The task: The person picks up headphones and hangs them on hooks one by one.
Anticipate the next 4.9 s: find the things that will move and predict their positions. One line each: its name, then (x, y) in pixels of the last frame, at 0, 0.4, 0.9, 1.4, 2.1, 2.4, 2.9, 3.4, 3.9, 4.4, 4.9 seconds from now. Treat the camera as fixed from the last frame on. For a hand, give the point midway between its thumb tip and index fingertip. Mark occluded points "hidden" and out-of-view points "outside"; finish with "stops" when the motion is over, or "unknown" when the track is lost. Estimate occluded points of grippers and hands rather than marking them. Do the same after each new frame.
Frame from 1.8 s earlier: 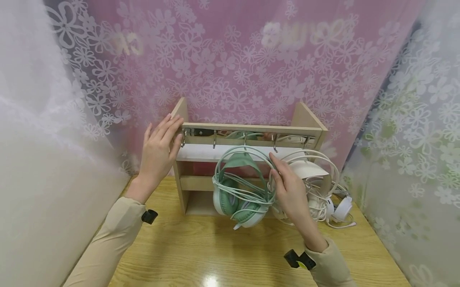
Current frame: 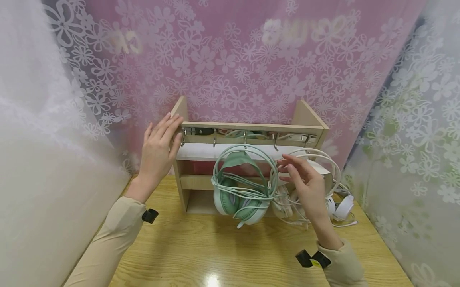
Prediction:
right hand: (291, 160) (302, 161) (327, 159) (348, 159) (358, 168) (360, 170) (355, 177) (355, 188) (351, 191) (346, 195) (344, 197)

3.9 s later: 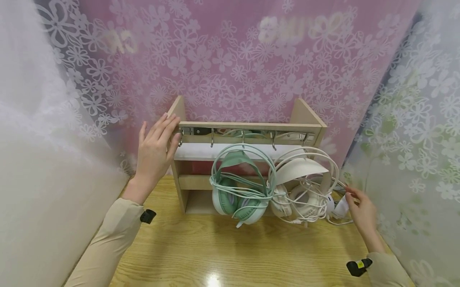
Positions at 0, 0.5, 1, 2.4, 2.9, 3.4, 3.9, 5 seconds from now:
white headphones with gray cable: (336, 205) (336, 205) (334, 205) (333, 206) (333, 207) (333, 210) (334, 213) (333, 217)
right hand: (350, 189) (345, 193) (343, 195) (344, 200) (344, 202) (345, 204) (346, 208) (347, 213)

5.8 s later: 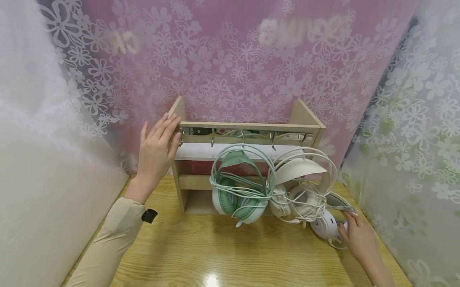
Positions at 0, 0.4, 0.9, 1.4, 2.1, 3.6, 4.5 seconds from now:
white headphones with gray cable: (332, 220) (332, 223) (334, 228) (334, 230) (336, 230) hidden (339, 234)
right hand: (347, 219) (348, 223) (349, 229) (348, 225) (353, 202) unknown

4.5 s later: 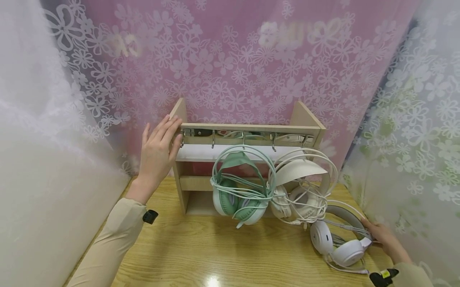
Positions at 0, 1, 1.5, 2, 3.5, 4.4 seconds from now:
white headphones with gray cable: (340, 235) (339, 236) (342, 236) (350, 237) (372, 229) (363, 229)
right hand: (365, 225) (360, 222) (365, 219) (379, 214) (417, 206) (405, 201)

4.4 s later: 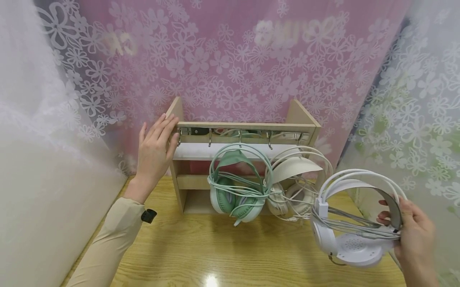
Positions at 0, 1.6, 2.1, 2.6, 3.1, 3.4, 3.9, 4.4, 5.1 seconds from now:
white headphones with gray cable: (357, 225) (309, 221) (292, 221) (275, 218) (256, 216) (247, 213) (233, 207) (222, 203) (203, 196)
right hand: (398, 196) (344, 186) (326, 183) (308, 180) (290, 177) (280, 174) (269, 168) (258, 164) (239, 158)

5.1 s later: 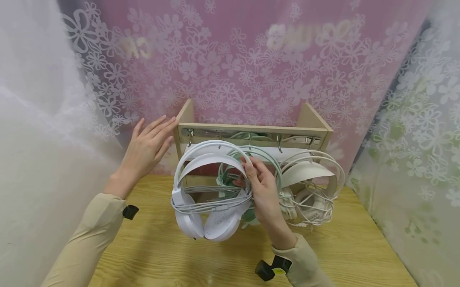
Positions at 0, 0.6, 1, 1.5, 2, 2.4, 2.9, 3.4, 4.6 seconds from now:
white headphones with gray cable: (212, 197) (200, 194) (195, 194) (192, 190) (192, 189) stops
right hand: (249, 160) (236, 159) (230, 161) (224, 160) (220, 161) (217, 161) (215, 163) (213, 163) unknown

